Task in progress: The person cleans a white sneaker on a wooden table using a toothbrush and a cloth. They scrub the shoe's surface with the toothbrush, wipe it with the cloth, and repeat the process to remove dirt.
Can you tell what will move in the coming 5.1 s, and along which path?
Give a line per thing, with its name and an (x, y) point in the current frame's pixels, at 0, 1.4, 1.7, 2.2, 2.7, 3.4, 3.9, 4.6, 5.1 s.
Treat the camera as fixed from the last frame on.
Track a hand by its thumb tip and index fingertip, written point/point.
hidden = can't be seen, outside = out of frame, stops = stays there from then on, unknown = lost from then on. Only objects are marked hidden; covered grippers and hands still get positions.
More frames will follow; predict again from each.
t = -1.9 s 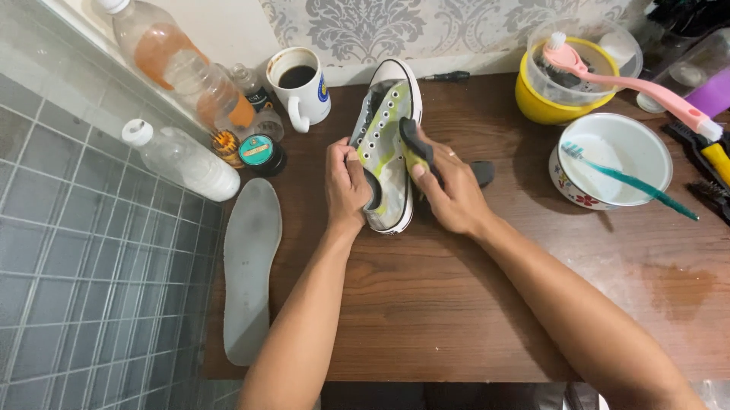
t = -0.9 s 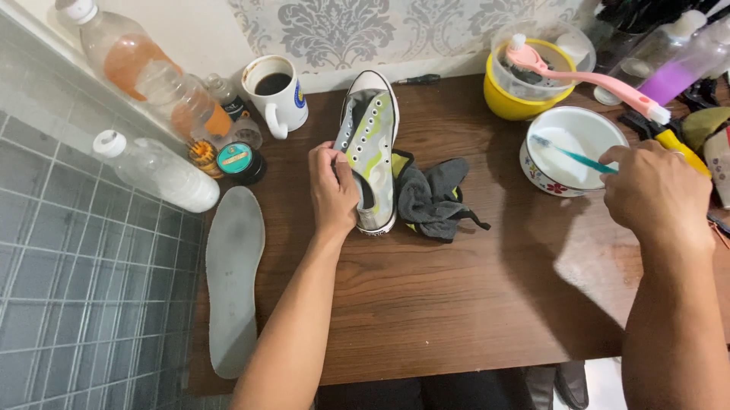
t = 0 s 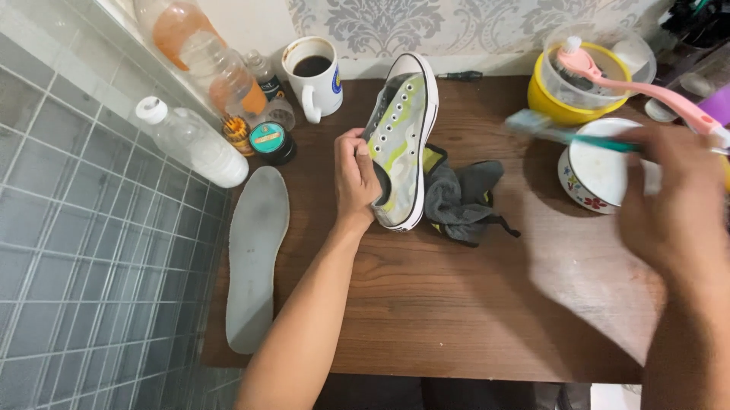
teal toothbrush: (593, 140) (453, 148) (457, 136) (454, 145) (460, 130) (448, 126) (439, 134) (451, 146) (447, 142)
left hand: (361, 147)/(366, 149) (356, 146)/(363, 151) (358, 146)/(364, 152) (364, 146)/(368, 152) (369, 155)/(369, 160) (370, 157)/(367, 161) (376, 158)/(369, 163) stops
right hand: (637, 164)/(618, 141) (448, 152)/(462, 145) (458, 139)/(474, 130) (449, 143)/(465, 142) (457, 128)/(472, 127) (452, 128)/(463, 134) (445, 143)/(456, 146) (460, 150)/(472, 150) (454, 152)/(465, 151)

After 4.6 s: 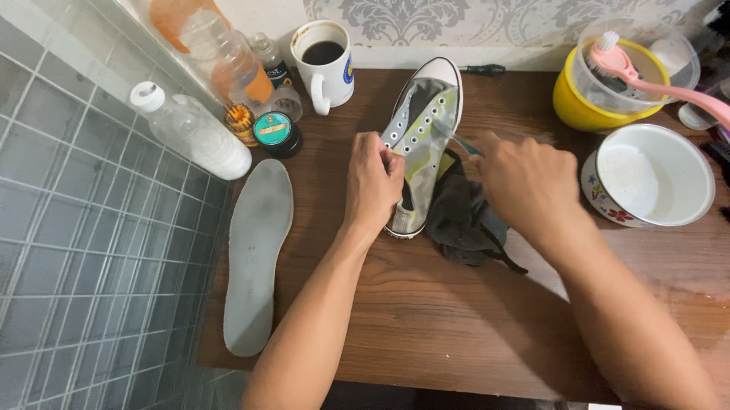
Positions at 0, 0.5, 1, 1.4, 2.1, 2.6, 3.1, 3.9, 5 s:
teal toothbrush: (470, 149) (466, 145) (478, 159) (472, 161) (468, 172) (463, 153) (473, 167) (457, 167) (475, 128)
right hand: (480, 153)/(491, 153) (473, 155)/(484, 154) (492, 165)/(503, 161) (488, 162)/(501, 173) (484, 179)/(497, 189) (468, 168)/(484, 173) (485, 177)/(503, 183) (467, 183)/(480, 174) (473, 145)/(494, 147)

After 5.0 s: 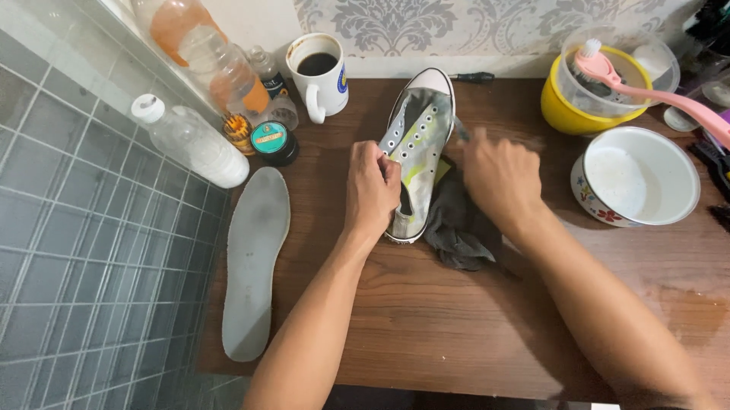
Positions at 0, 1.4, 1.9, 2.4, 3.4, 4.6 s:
dark grey and yellow-green cloth: (459, 223) (459, 223) (459, 223) (459, 223) (459, 223) (435, 119)
teal toothbrush: (463, 133) (459, 150) (452, 171) (448, 214) (642, 203) (642, 203)
right hand: (463, 149)/(484, 151) (471, 170)/(482, 175) (469, 196)/(476, 200) (466, 227)/(479, 228) (449, 250)/(461, 190) (436, 145)/(440, 142)

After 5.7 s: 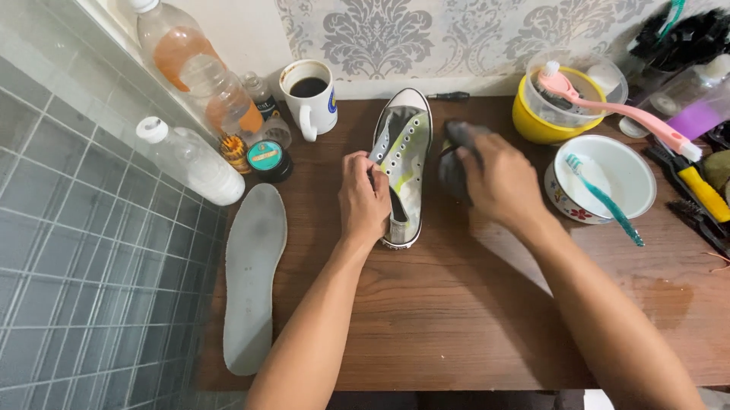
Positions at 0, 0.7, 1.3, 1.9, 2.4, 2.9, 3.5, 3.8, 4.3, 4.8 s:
grey and lime sneaker with white sole: (403, 166) (406, 155) (407, 142) (400, 153) (402, 153) (407, 154) (417, 155) (434, 162) (434, 167) (400, 152)
dark grey and yellow-green cloth: (459, 159) (469, 161) (487, 175) (459, 173) (441, 179) (477, 176) (471, 174) (460, 149) (467, 153) (502, 181)
left hand: (376, 168)/(372, 174) (362, 162)/(370, 168) (358, 174)/(369, 179) (369, 171)/(372, 176) (371, 170)/(373, 175) (368, 171)/(372, 175) (376, 177)/(381, 181) (401, 186)/(401, 193) (394, 184)/(395, 186) (352, 172)/(361, 174)
right hand: (455, 151)/(462, 145) (466, 202)/(458, 158) (433, 218)/(416, 184) (464, 190)/(467, 156) (441, 213)/(437, 179) (472, 193)/(480, 159) (475, 191)/(468, 176) (464, 196)/(437, 176) (475, 184)/(446, 168) (443, 216)/(432, 177)

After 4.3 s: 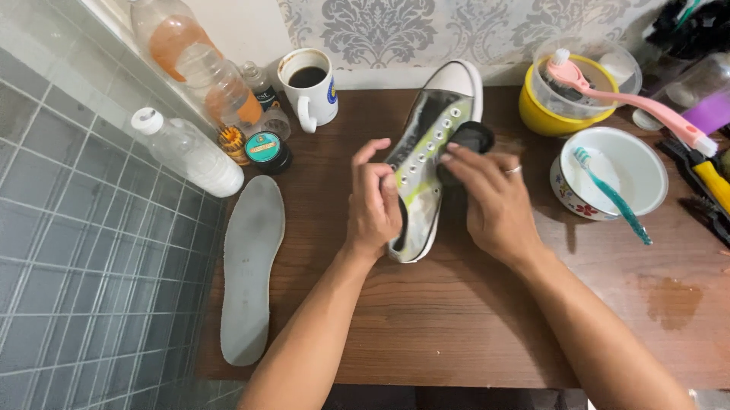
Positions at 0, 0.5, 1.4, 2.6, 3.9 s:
grey and lime sneaker with white sole: (429, 161) (395, 144) (426, 137) (427, 151) (432, 142)
dark grey and yellow-green cloth: (465, 146) (502, 175) stops
teal toothbrush: (613, 195) (613, 195) (613, 195) (613, 195) (629, 192)
left hand: (387, 177)/(390, 179) (346, 164)/(356, 167) (375, 164)/(385, 162) (406, 187)/(417, 181) (421, 189)/(427, 174)
right hand: (472, 178)/(442, 161) (438, 211)/(429, 171) (475, 178)/(455, 142) (451, 187)/(445, 156) (687, 215)/(666, 156)

